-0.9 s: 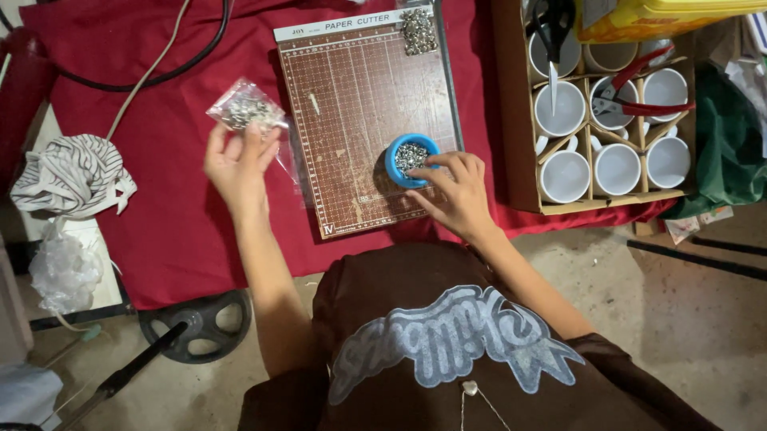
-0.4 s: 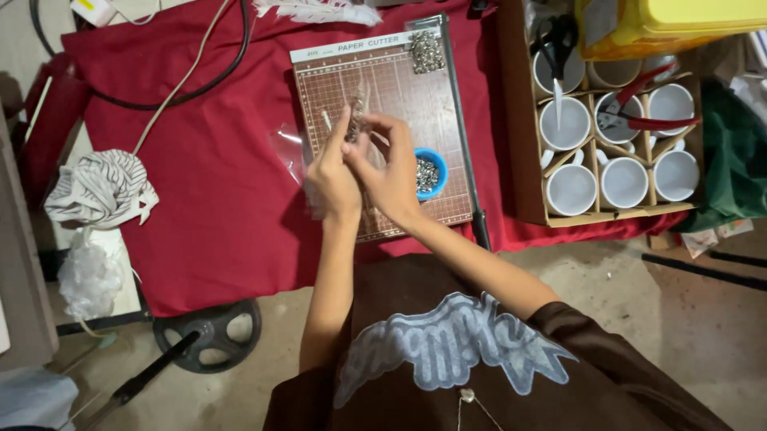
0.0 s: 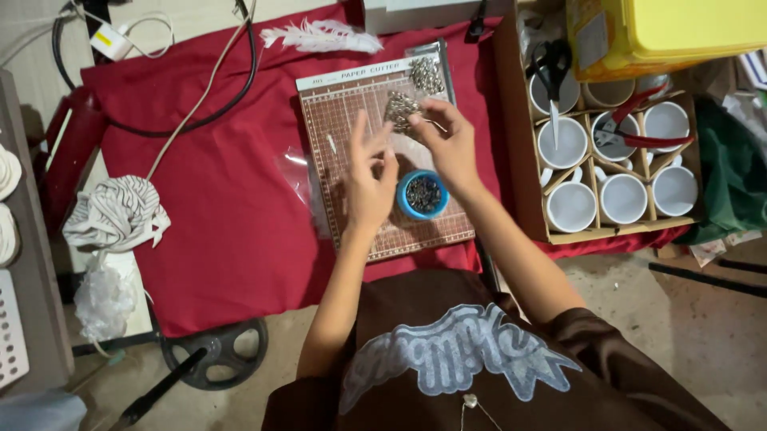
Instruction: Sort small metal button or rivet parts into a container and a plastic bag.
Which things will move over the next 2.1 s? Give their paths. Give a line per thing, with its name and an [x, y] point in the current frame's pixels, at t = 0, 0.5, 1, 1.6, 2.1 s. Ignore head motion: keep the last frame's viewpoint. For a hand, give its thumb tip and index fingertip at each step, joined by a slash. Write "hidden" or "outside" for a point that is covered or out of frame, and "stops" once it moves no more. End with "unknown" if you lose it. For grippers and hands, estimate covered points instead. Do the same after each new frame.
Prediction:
small clear plastic bag of metal rivets: [401, 111] [407, 89] [397, 93] [391, 62] [389, 66]
left hand: [389, 154]/[356, 111] [395, 101]/[389, 85] [393, 99]/[390, 98] [387, 71]/[369, 57] [380, 62]/[352, 42]
right hand: [418, 120]/[422, 103] [416, 98]/[417, 78] [409, 96]/[408, 86] [431, 84]/[440, 60] [417, 78]/[439, 35]

